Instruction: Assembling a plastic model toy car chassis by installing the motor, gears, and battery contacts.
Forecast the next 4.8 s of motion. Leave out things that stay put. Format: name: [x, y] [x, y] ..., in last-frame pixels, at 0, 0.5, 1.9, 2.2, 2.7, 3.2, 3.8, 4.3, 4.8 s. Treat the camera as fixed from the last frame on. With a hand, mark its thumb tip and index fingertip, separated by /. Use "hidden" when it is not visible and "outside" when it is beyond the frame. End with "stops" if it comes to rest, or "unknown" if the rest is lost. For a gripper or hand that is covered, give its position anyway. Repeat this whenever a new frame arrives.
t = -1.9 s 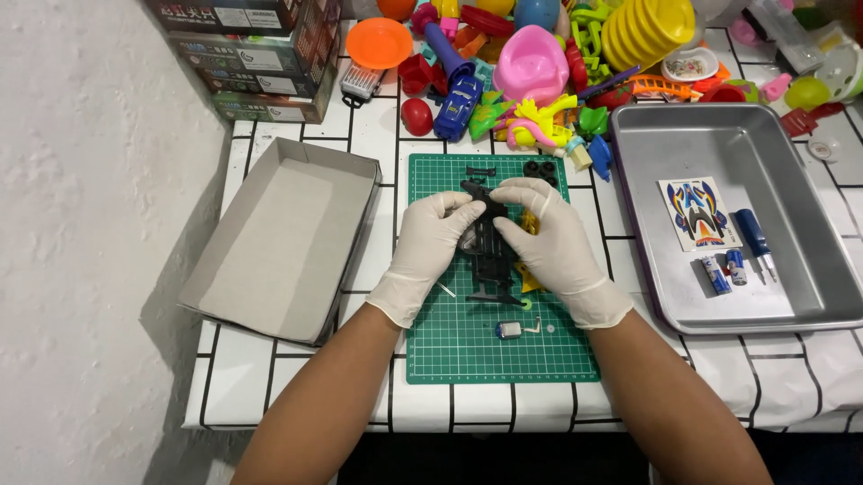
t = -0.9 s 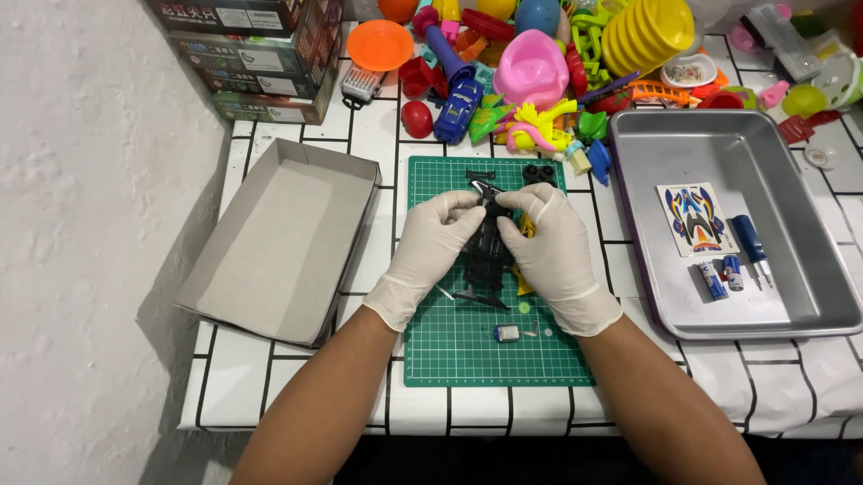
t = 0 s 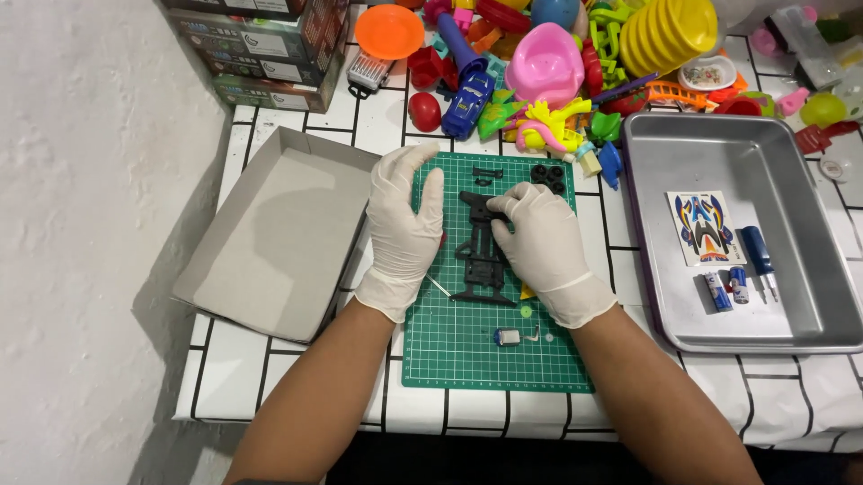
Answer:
black plastic car chassis: [481, 248] [483, 249] [494, 266] stops
left hand: [433, 168]/[436, 145] [443, 173]/[450, 158] [422, 184]/[434, 221] [427, 185]/[434, 226] [431, 184]/[444, 217] [471, 194]/[486, 199] [430, 285]/[431, 288] stops
right hand: [499, 224]/[493, 212] [498, 224]/[493, 211] [589, 175]/[589, 217] [600, 173]/[591, 215] [610, 170]/[589, 200] [600, 177]/[583, 178] [590, 185]/[577, 179] [586, 185]/[574, 177] [582, 184]/[570, 177]

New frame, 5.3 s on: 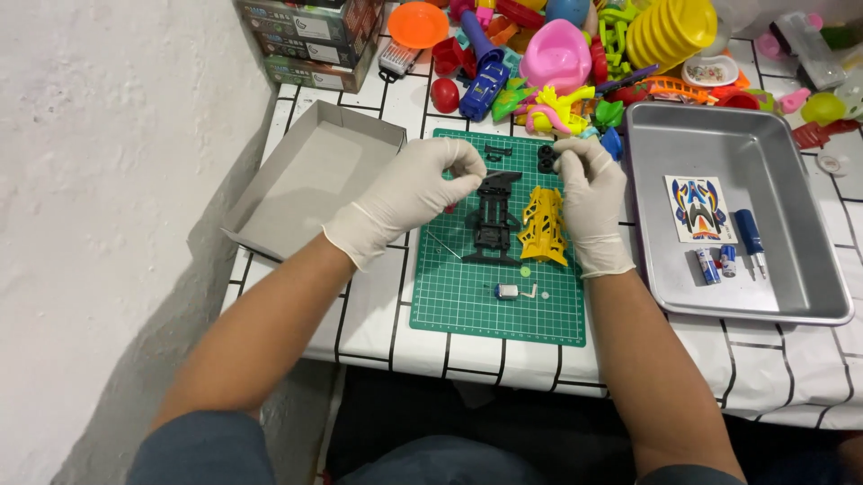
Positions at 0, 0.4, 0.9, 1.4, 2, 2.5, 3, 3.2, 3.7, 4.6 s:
thin metal axle: [488, 176] [529, 156] [583, 140] [552, 153] [518, 168] [508, 177] [507, 178] [507, 178] [506, 180] [505, 168]
small black wheel: [545, 166] [545, 166] [545, 166] [523, 164] [487, 160] [492, 168] [493, 169] [492, 170] [492, 176] [489, 166]
left hand: [482, 186]/[481, 185] [534, 167]/[529, 153] [545, 151]/[549, 143] [546, 167]/[549, 153] [486, 172]/[495, 141] [499, 178]/[504, 150] [499, 179]/[503, 151] [498, 179]/[503, 151] [501, 185]/[506, 159] [494, 176]/[501, 151]
right hand: [566, 153]/[555, 145] [536, 163]/[533, 151] [600, 138]/[606, 141] [614, 148]/[619, 145] [529, 179]/[524, 171] [519, 186]/[512, 179] [517, 185]/[509, 180] [517, 185]/[508, 178] [519, 185]/[511, 182] [518, 177]/[513, 156]

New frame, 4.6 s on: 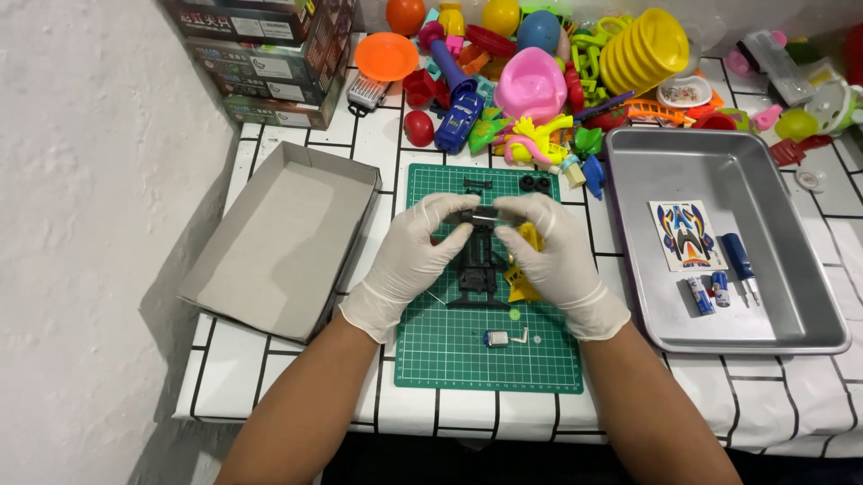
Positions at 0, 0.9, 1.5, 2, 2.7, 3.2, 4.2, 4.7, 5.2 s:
thin metal axle: [484, 217] [434, 201] hidden hidden hidden hidden [440, 198] stops
small black wheel: [467, 216] [422, 213] hidden hidden hidden hidden hidden hidden hidden
L-shaped metal battery contact: [522, 338] [522, 338] [522, 338] [522, 338] [522, 306] [484, 246] [476, 266] stops
left hand: [472, 225]/[479, 200] [433, 221]/[422, 202] [460, 221]/[455, 192] [471, 242]/[472, 221] [486, 248]/[489, 245] [482, 246]/[481, 248] [457, 252]/[464, 243] [453, 269]/[457, 256] [457, 266]/[460, 256]
right hand: [498, 223]/[492, 203] [542, 198]/[538, 182] [541, 316]/[532, 313] [521, 353]/[523, 335] [529, 316]/[528, 310] [494, 253]/[489, 244] [493, 271]/[492, 269] stops

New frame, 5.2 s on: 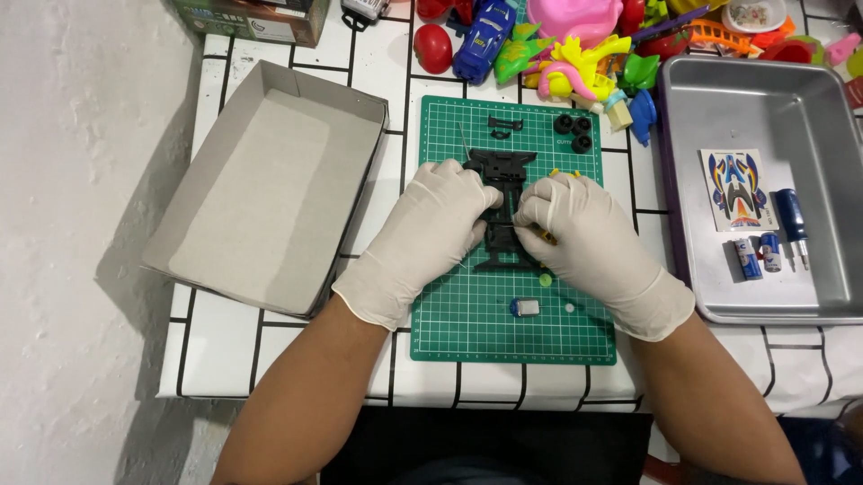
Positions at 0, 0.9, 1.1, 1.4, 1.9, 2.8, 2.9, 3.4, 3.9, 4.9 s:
left hand: [482, 224]/[487, 212] [479, 225]/[491, 210] [478, 225]/[490, 210] [478, 226]/[491, 211] [478, 222]/[491, 206] [492, 156]/[493, 148] [493, 156]/[496, 148] [538, 204]/[538, 184] [545, 197]/[542, 184] [543, 201]/[551, 196]
right hand: [523, 227]/[528, 230] [520, 242]/[513, 217] [520, 242]/[518, 219] [539, 229]/[525, 219] [583, 175]/[563, 167] [499, 302]/[510, 301] [501, 304]/[516, 302] [545, 194]/[544, 194] [546, 189]/[543, 196] [539, 208]/[545, 200]

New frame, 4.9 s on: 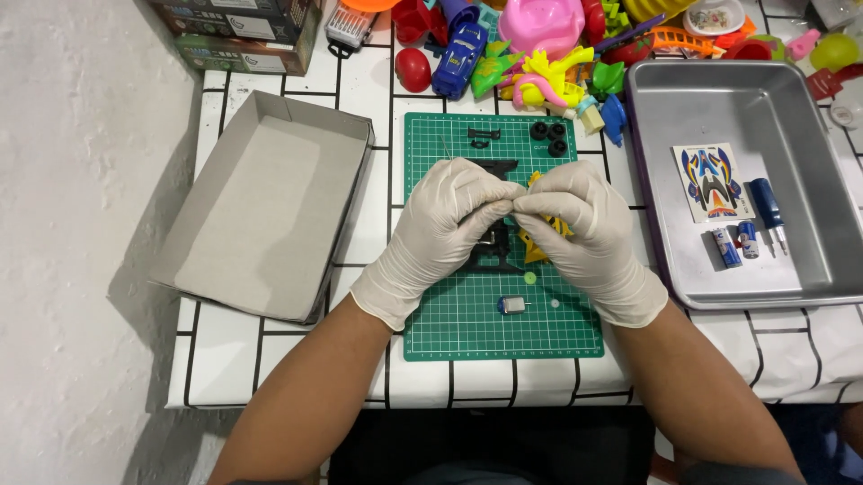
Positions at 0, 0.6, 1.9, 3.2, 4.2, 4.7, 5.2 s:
black plastic car chassis: [491, 238] [491, 238] [483, 218] [475, 223] [475, 221] [476, 221] [484, 216]
small metal battery contact: [515, 206] hidden [498, 216] hidden hidden hidden hidden
left hand: [512, 199]/[520, 194] [516, 207]/[525, 191] [476, 238]/[480, 178] [481, 261]/[471, 216] [482, 260]/[477, 200] [480, 258]/[477, 200] [480, 235]/[482, 192]
right hand: [514, 207]/[517, 199] [522, 204]/[522, 202] [505, 220]/[508, 213] [490, 231]/[495, 234] [485, 229]/[484, 223] [490, 221]/[485, 219] [561, 164]/[546, 166]

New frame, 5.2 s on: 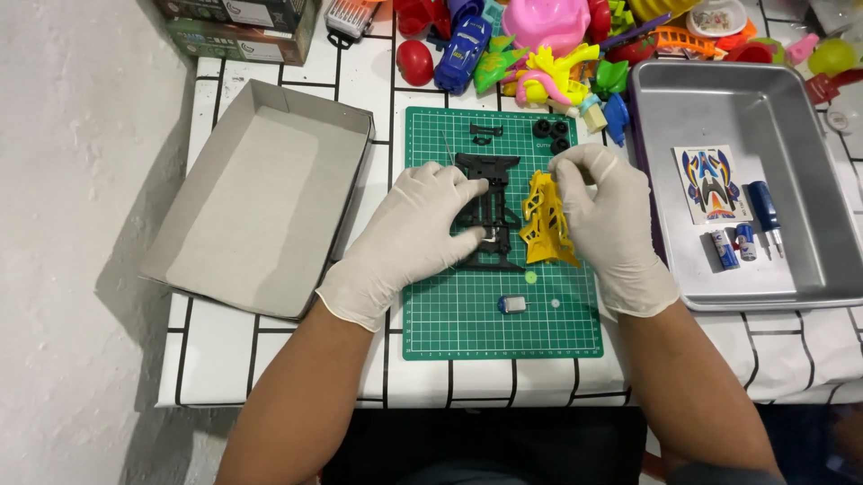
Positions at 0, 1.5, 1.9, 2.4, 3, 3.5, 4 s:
left hand: [483, 233]/[484, 190] [457, 138]/[456, 91] [468, 139]/[429, 69] [460, 140]/[431, 71] [444, 135]/[435, 176] [446, 146]/[441, 185] [470, 147]/[477, 135]
right hand: [565, 163]/[550, 164] [615, 131]/[602, 133] [626, 136]/[618, 104] [600, 144]/[643, 95] [619, 138]/[603, 166] [612, 139]/[597, 150] [596, 146]/[590, 137]

